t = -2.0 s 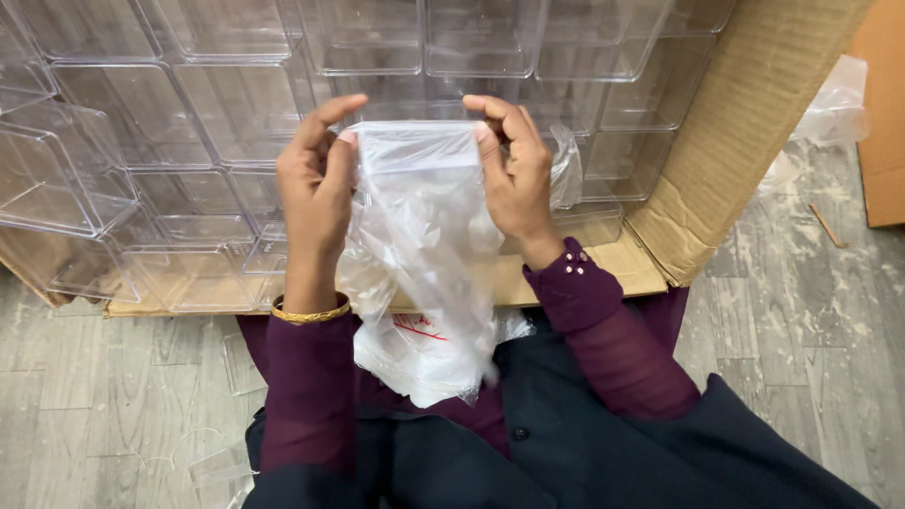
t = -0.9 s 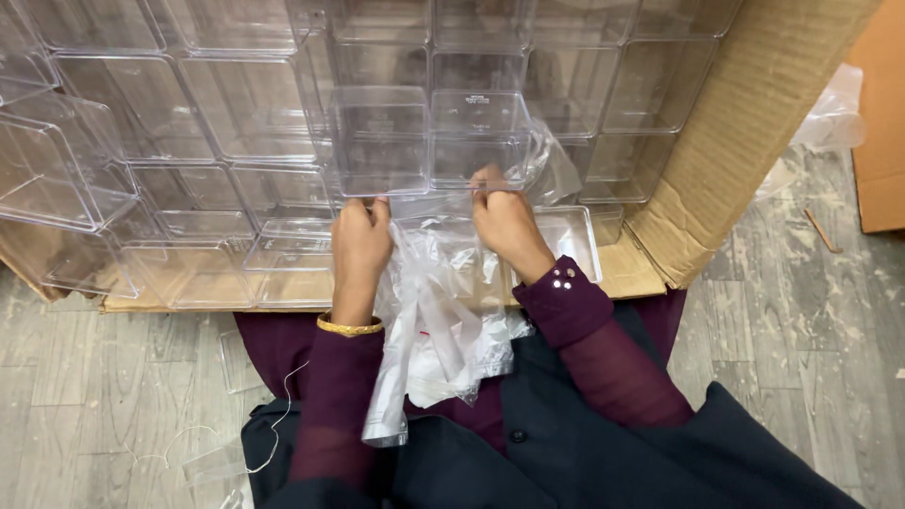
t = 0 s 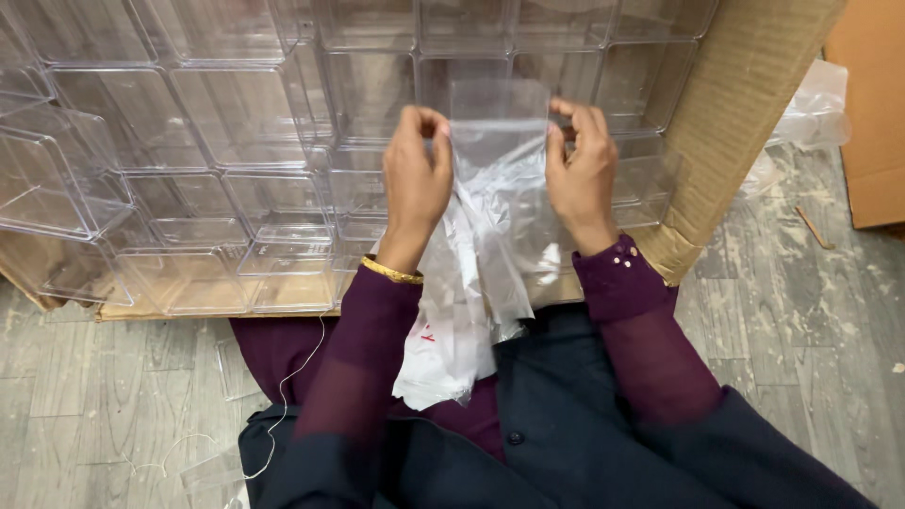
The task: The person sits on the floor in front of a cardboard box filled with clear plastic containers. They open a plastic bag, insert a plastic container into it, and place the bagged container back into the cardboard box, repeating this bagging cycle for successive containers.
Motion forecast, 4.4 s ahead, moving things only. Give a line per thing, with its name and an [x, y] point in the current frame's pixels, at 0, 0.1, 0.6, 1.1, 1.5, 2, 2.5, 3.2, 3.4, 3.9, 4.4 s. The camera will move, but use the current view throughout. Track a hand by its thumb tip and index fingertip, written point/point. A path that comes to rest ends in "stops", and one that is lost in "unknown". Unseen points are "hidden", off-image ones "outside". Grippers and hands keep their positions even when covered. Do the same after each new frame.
clear plastic bag: [495, 212] [503, 219] [543, 237] [552, 238] [529, 216] [523, 190] [514, 185] [522, 243] [634, 250] [783, 145] hidden
clear plastic bag: hidden hidden hidden hidden hidden hidden hidden hidden [523, 252] [552, 286] [550, 294]
clear plastic bag: hidden hidden hidden hidden [347, 238] [341, 238] [345, 239] [373, 239] [379, 253] [380, 249] [394, 250]
clear plastic container: [498, 124] [503, 131] [527, 162] [527, 162] [527, 162] [525, 140] [514, 129] [517, 282] [618, 283] [784, 144] hidden
left hand: [444, 120]/[439, 120] [453, 141]/[447, 136] [481, 191]/[470, 194] [510, 176]/[488, 191] [498, 121]/[488, 107] [468, 103]/[477, 91] [456, 80]/[458, 77] [521, 88]/[506, 106] [544, 125]/[536, 130] [542, 184]/[550, 166] [520, 145]/[545, 150]
right hand: [554, 123]/[554, 99] [558, 137]/[558, 120] [590, 154]/[588, 151] [681, 191]/[643, 188] [595, 179]/[596, 169] [585, 134]/[586, 111] [569, 91]/[565, 82] [575, 195]/[528, 201] [725, 216]/[680, 213] [859, 143]/[823, 142] [561, 251]/[571, 223]

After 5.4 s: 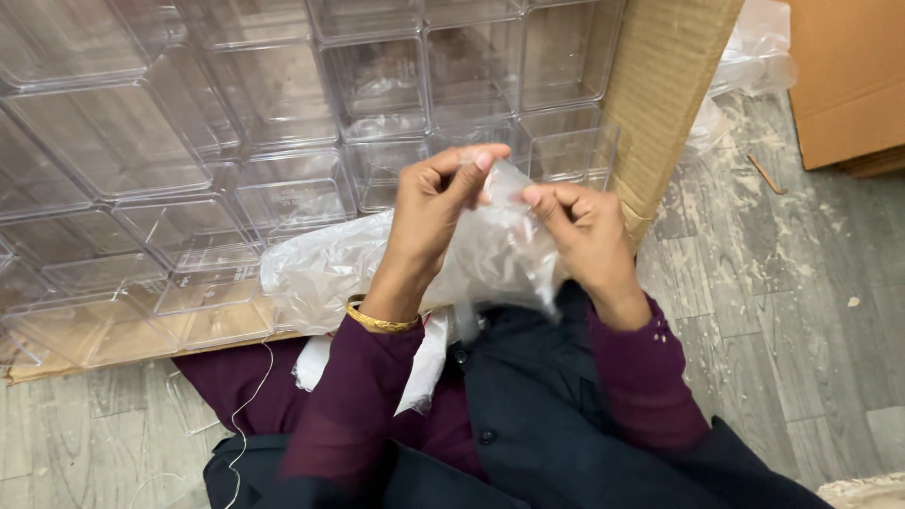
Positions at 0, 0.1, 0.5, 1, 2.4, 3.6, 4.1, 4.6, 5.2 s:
clear plastic bag: [506, 247] [510, 257] [556, 255] [563, 235] [648, 289] [715, 68] hidden hidden hidden
clear plastic bag: [325, 271] [327, 271] [327, 273] [357, 252] [367, 231] [343, 249] [357, 231] [357, 227] [357, 239]
clear plastic bag: hidden hidden hidden hidden [493, 196] [505, 178] [512, 171] [512, 163] [519, 166]
clear plastic container: [474, 144] [474, 144] [474, 144] hidden [651, 315] [723, 56] hidden hidden hidden
clear plastic container: hidden hidden hidden hidden hidden hidden hidden [820, 67] [679, 94]
left hand: [486, 160]/[504, 158] [490, 168]/[508, 180] [480, 163]/[467, 193] [516, 132]/[505, 121] [696, 148]/[670, 139] [458, 215]/[454, 200] [454, 215]/[453, 197] stops
right hand: [530, 195]/[520, 196] [539, 196]/[526, 191] [693, 213]/[650, 236] [631, 143]/[625, 132] [713, 276]/[664, 227] [731, 56]/[755, 45] outside [854, 79]/[831, 68] [697, 42]/[692, 51]

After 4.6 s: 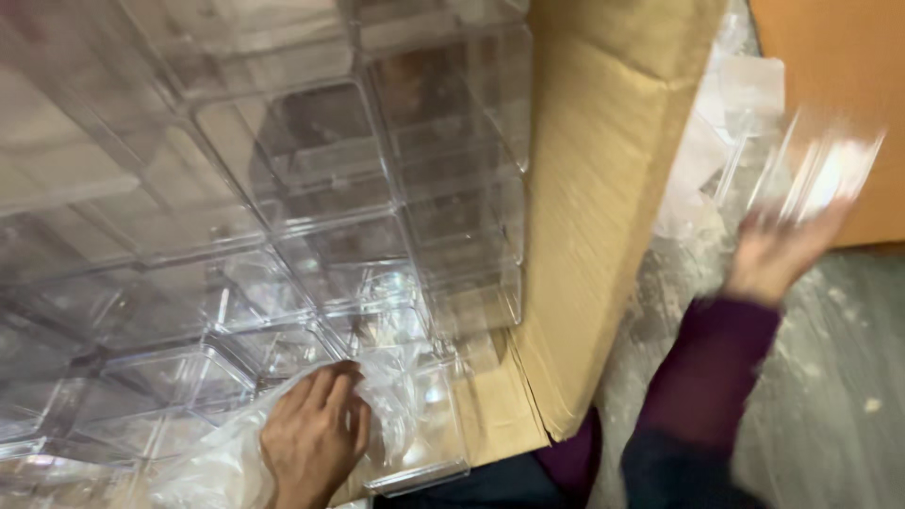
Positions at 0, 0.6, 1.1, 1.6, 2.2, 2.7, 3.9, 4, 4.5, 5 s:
clear plastic bag: [219, 460] [213, 484] [210, 487] [210, 488] outside outside outside outside [404, 413] [439, 376]
clear plastic bag: [389, 396] [391, 418] [382, 420] [367, 460] outside stops
clear plastic container: [817, 170] [652, 181] [661, 201] [672, 227] [405, 342] [334, 439] [334, 439] [334, 439] [376, 359] [380, 346]
left hand: [354, 395]/[354, 376] [352, 398]/[352, 380] [351, 401]/[351, 385] [355, 402]/[350, 389] outside [318, 496]/[371, 469] outside [260, 499]/outside [328, 333]/[316, 318] [306, 320]/[321, 311]
right hand: [860, 196]/[834, 166] [668, 130]/[665, 134] [582, 256]/[564, 243] [717, 217]/[682, 194] [439, 384]/[458, 341] outside/[347, 474] outside [528, 497]/[501, 502] [442, 315]/[438, 305] [449, 301]/[442, 287]

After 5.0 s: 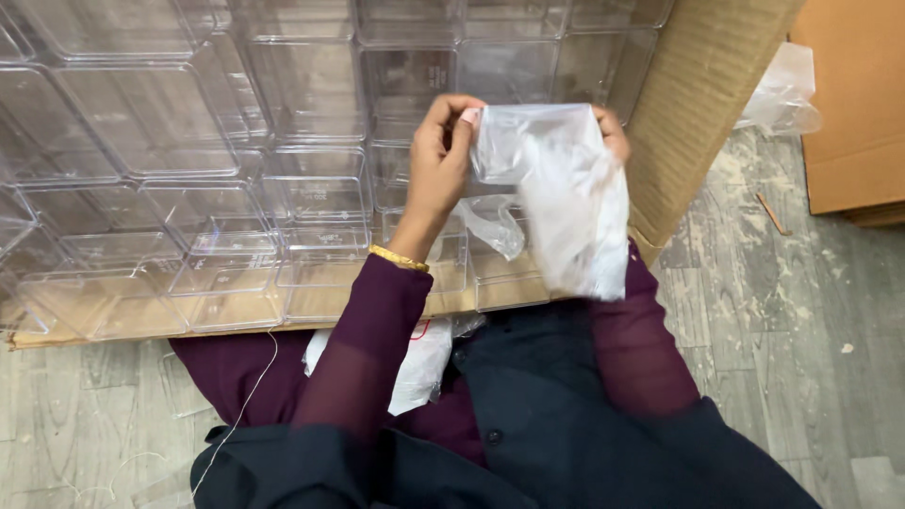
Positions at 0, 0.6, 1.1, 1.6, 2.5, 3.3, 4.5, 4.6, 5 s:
clear plastic bag: [559, 191] [548, 246] [757, 302] hidden hidden hidden hidden hidden hidden
clear plastic bag: [488, 223] [486, 223] [485, 222] [539, 229] [548, 342] [533, 367] [508, 292] [507, 281] [492, 360]
clear plastic container: [530, 144] [541, 255] [740, 295] hidden hidden hidden hidden hidden hidden
clear plastic container: [509, 271] [509, 271] [509, 271] [509, 271] [509, 271] [509, 271] [469, 257] [471, 258] [494, 374]
left hand: [472, 118]/[480, 118] [516, 128]/[512, 135] [508, 248]/[510, 229] [514, 202]/[520, 202] [488, 288]/[480, 313] [479, 316]/[464, 310] [404, 233]/[415, 221] [401, 227]/[403, 212] [483, 173]/[472, 175]
right hand: [578, 130]/[569, 123] [654, 167]/[568, 163] [829, 259]/[776, 259] [751, 144]/[735, 151] [621, 314]/[611, 338] [571, 311]/[573, 298] [497, 221]/[502, 200] [481, 235]/[489, 205] [574, 272]/[504, 243]

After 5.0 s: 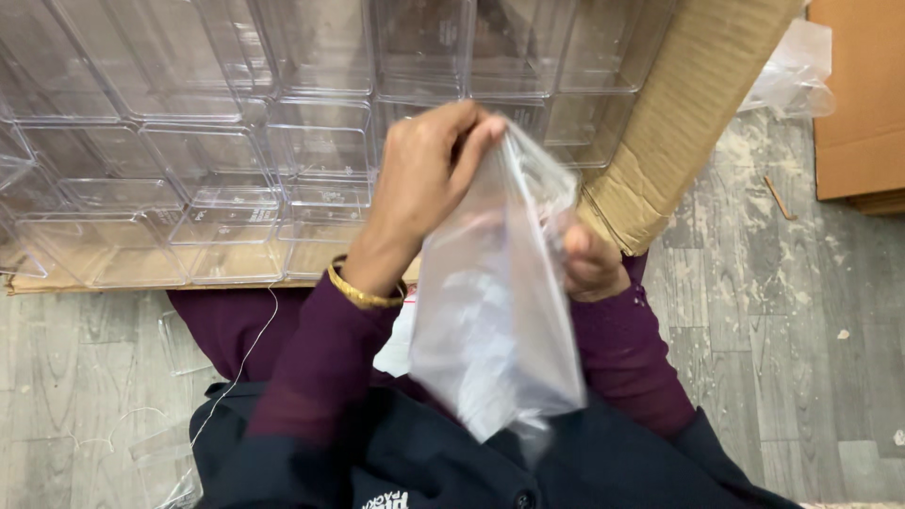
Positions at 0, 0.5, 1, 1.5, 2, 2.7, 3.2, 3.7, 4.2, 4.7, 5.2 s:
clear plastic bag: [498, 290] [725, 278] hidden hidden hidden hidden hidden hidden hidden hidden hidden
clear plastic bag: hidden hidden hidden [385, 307] [374, 323] [411, 291] [359, 303] [350, 314] [373, 306] [392, 308] [391, 308]
clear plastic container: [495, 325] [718, 280] hidden hidden hidden hidden hidden hidden hidden hidden hidden
left hand: [493, 118]/[482, 122] [388, 305]/[382, 290] [353, 336]/[358, 324] [383, 278]/[380, 271] [383, 273]/[380, 268] [394, 335]/[400, 304] [325, 293]/[320, 322] [346, 287]/[331, 265] [370, 235]/[368, 231] [380, 237]/[390, 256] [359, 240]/[345, 258]
right hand: [579, 225]/[511, 195] [799, 282]/[799, 264] [752, 121]/[738, 100] [404, 333]/[389, 318] [390, 340]/[390, 319] [442, 244]/[431, 248] [415, 244]/[407, 238] [391, 267]/[400, 264] [400, 258]/[401, 252] [424, 232]/[413, 236] [527, 226]/[505, 261]

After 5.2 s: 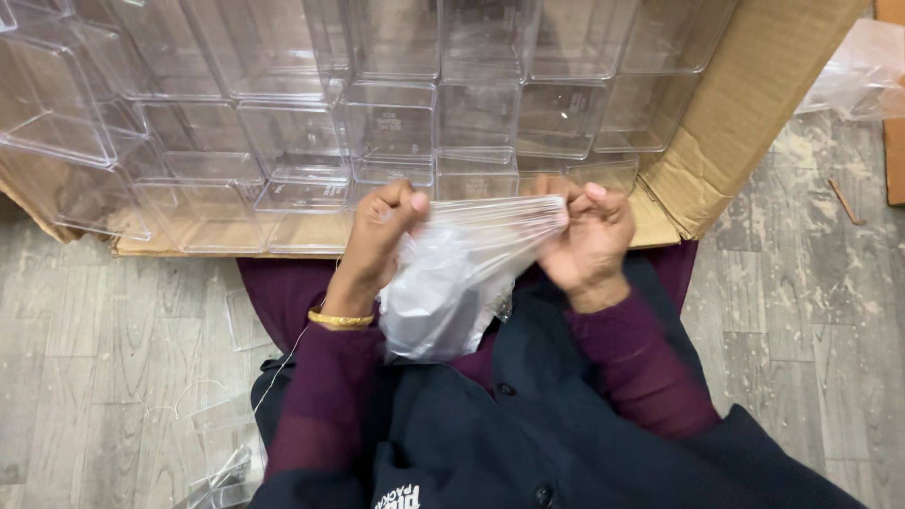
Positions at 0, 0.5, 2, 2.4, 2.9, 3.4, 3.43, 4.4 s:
clear plastic bag: [452, 269] [473, 248] [603, 288] [602, 298] [744, 279] hidden hidden hidden
clear plastic bag bunch: hidden hidden [544, 356] [476, 340] [578, 314] [494, 245] [490, 247] [480, 314]
clear plastic container: [477, 187] [480, 190] [597, 238] [601, 333] [744, 279] hidden hidden hidden
left hand: [423, 202]/[407, 221] [430, 175]/[431, 159] [535, 203]/[535, 202] [565, 188]/[559, 169] [545, 203]/[562, 195] [490, 181]/[477, 193] [492, 189]/[473, 194] [474, 242]/[457, 243]
right hand: [598, 185]/[573, 222] [526, 166]/[512, 141] [622, 231]/[614, 209] [659, 242]/[654, 236] [790, 297]/[773, 300] [520, 350]/[496, 310] [511, 377]/[484, 329] [507, 246]/[499, 239]

